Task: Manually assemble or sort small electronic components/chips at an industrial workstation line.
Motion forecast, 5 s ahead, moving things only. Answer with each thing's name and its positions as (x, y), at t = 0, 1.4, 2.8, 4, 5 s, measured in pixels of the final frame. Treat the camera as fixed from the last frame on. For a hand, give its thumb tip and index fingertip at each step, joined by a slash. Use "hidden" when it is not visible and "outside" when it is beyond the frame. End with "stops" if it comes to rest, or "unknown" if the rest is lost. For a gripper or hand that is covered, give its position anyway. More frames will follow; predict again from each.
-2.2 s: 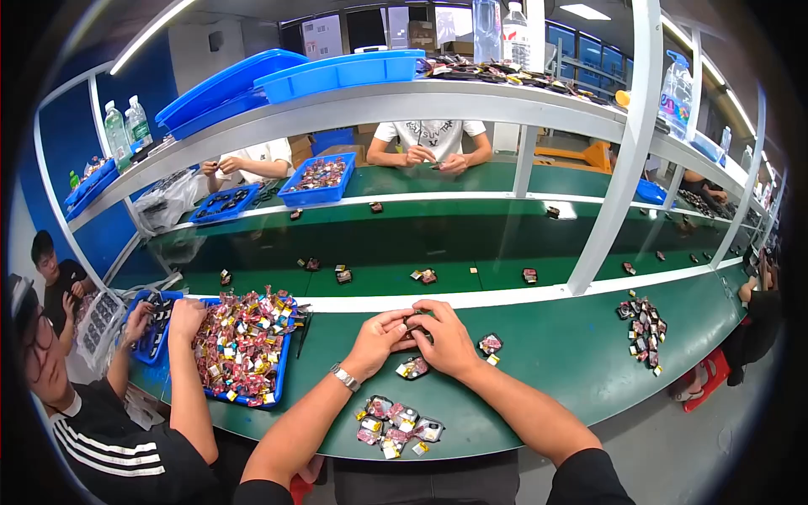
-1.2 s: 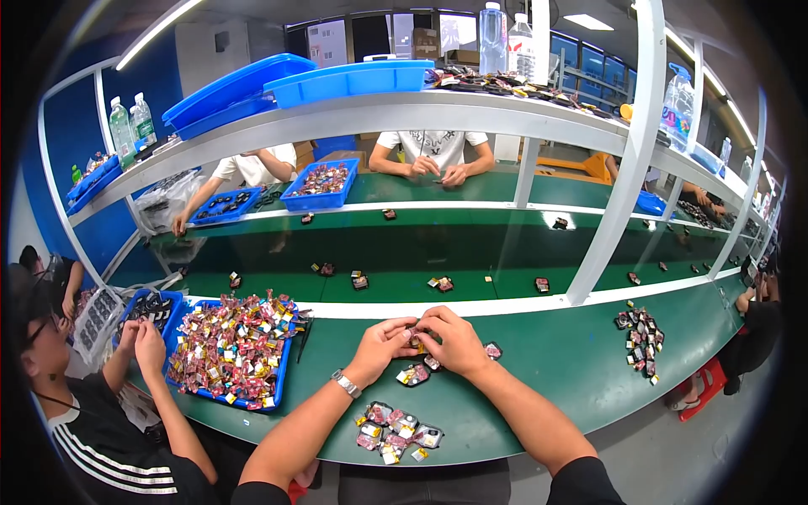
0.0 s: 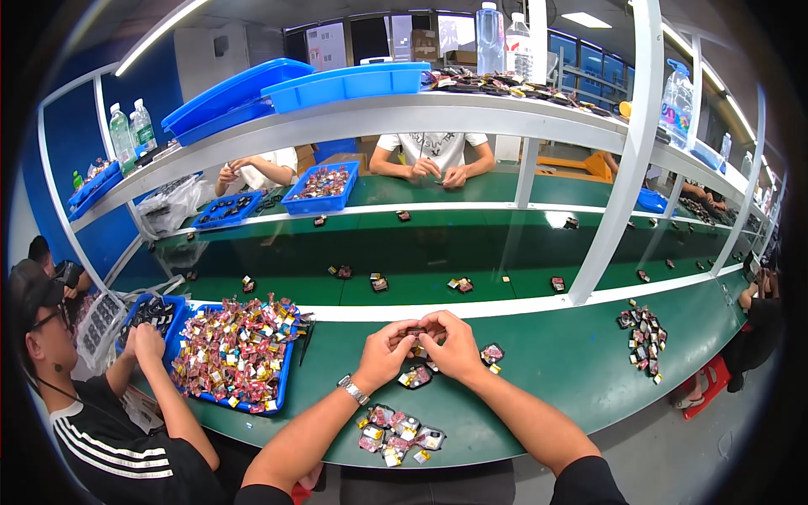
black casing with red circuit board: (418, 335) (507, 277) (575, 275) stops
black casing with red circuit board: (463, 285) (463, 285) (412, 336) stops
right hand: (424, 334)/(423, 325) (503, 273)/(513, 268) (426, 346)/(421, 337) (424, 352)/(422, 347) (419, 345)/(417, 338)

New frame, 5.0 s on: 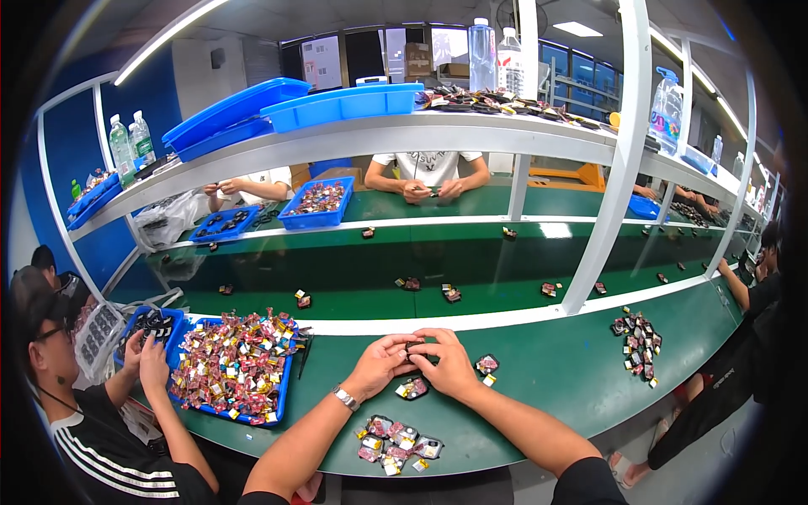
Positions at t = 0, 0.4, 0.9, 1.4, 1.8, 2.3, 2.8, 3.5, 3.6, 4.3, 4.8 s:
right hand: (416, 358)/(413, 351) (416, 358)/(412, 351) (417, 353)/(413, 344) (416, 353)/(414, 341) (416, 351)/(415, 342) (421, 346)/(421, 337) (419, 349)/(419, 340) stops

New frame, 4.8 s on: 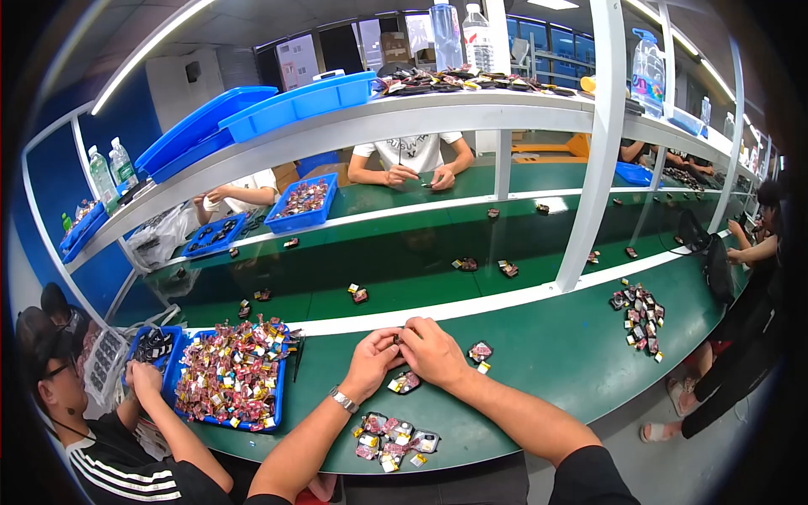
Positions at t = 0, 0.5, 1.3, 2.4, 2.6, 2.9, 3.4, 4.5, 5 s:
black casing with red circuit board: (398, 341) (400, 342) (533, 276) stops
black casing with red circuit board: (508, 269) (508, 269) (522, 265) (414, 349) (402, 350) stops
right hand: (405, 346)/(407, 337) (404, 343)/(406, 336) (517, 274)/(533, 261) (427, 362)/(420, 351) (417, 360)/(416, 354) (419, 354)/(417, 350) (416, 357)/(416, 353) (411, 354)/(407, 347) (407, 356)/(402, 348)

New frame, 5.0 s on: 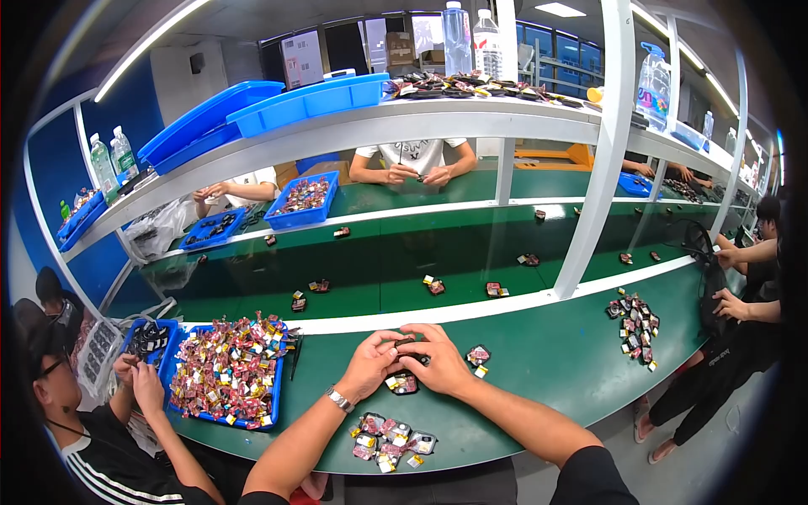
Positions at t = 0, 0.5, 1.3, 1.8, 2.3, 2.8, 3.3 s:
black casing with red circuit board: (405, 347) (405, 348) (411, 351) (404, 298) (447, 286) stops
black casing with red circuit board: (530, 260) (530, 260) (530, 260) (530, 260) (530, 260) (626, 236) (449, 357)
left hand: (397, 349)/(401, 338) (397, 348)/(401, 336) (399, 348)/(400, 338) (376, 294)/(377, 289) (374, 302)/(373, 292) (370, 335)/(375, 326) (417, 348)/(429, 347)
right hand: (406, 357)/(401, 349) (409, 350)/(408, 343) (407, 350)/(406, 344) (552, 292)/(551, 288) (550, 263)/(559, 256) (589, 252)/(597, 246) (457, 373)/(445, 335)

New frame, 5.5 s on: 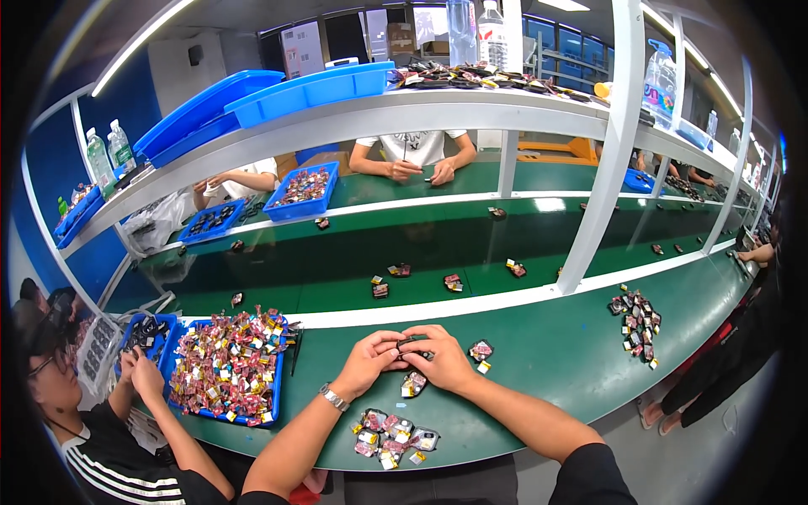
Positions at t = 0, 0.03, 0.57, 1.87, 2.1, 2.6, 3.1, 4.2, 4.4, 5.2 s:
black casing with red circuit board: (453, 283) (453, 283) (453, 283) (453, 283) (453, 283) (453, 283) hidden (513, 275) hidden hidden
black casing with red circuit board: (407, 346) (406, 346) (405, 347) (416, 348) (448, 306) (551, 251) stops
black casing with red circuit board: (516, 269) (516, 269) (516, 269) (516, 269) (516, 269) (494, 268) (474, 267) (406, 346) stops
right hand: (408, 358)/(403, 349) (408, 358)/(403, 349) (407, 360)/(400, 348) (408, 347)/(410, 341) (443, 291)/(447, 287) (531, 254)/(539, 251) (478, 278)/(482, 256) (497, 285)/(516, 273) (480, 287)/(499, 267) (507, 277)/(523, 269)

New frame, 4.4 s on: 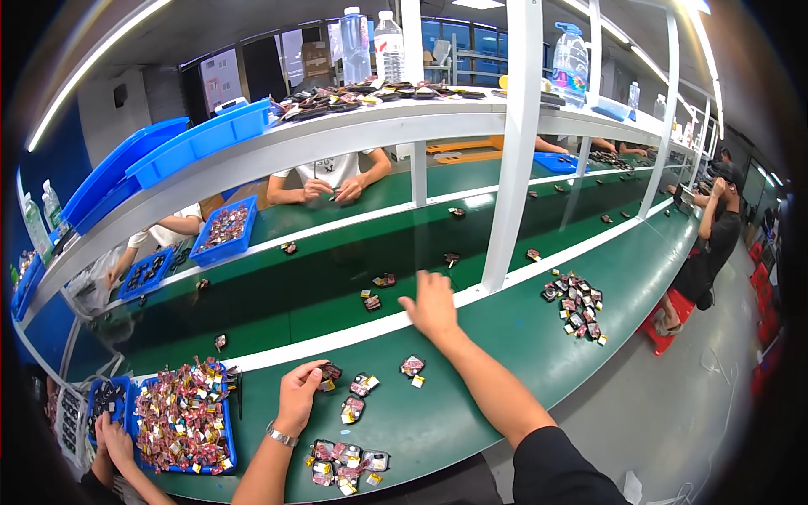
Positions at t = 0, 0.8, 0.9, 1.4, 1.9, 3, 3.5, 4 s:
black casing with red circuit board: hidden hidden hidden (386, 341) (318, 372) hidden (320, 370) (329, 368)
black casing with red circuit board: (328, 374) (335, 377) (334, 377) (332, 375) hidden (377, 350) stops
left hand: (319, 371)/(327, 366) (325, 379)/(328, 362) (325, 380)/(328, 362) (325, 379)/(326, 358) (333, 379)/(331, 359) (327, 390)/(327, 375) (335, 385)/(339, 369) (334, 383)/(337, 368)
right hand: (403, 301)/(418, 278) (432, 285)/(447, 274) (437, 282)/(452, 273) (381, 344)/(389, 328) (352, 372)/(343, 355) (342, 388)/(340, 377) (347, 380)/(345, 375) (350, 385)/(345, 377)

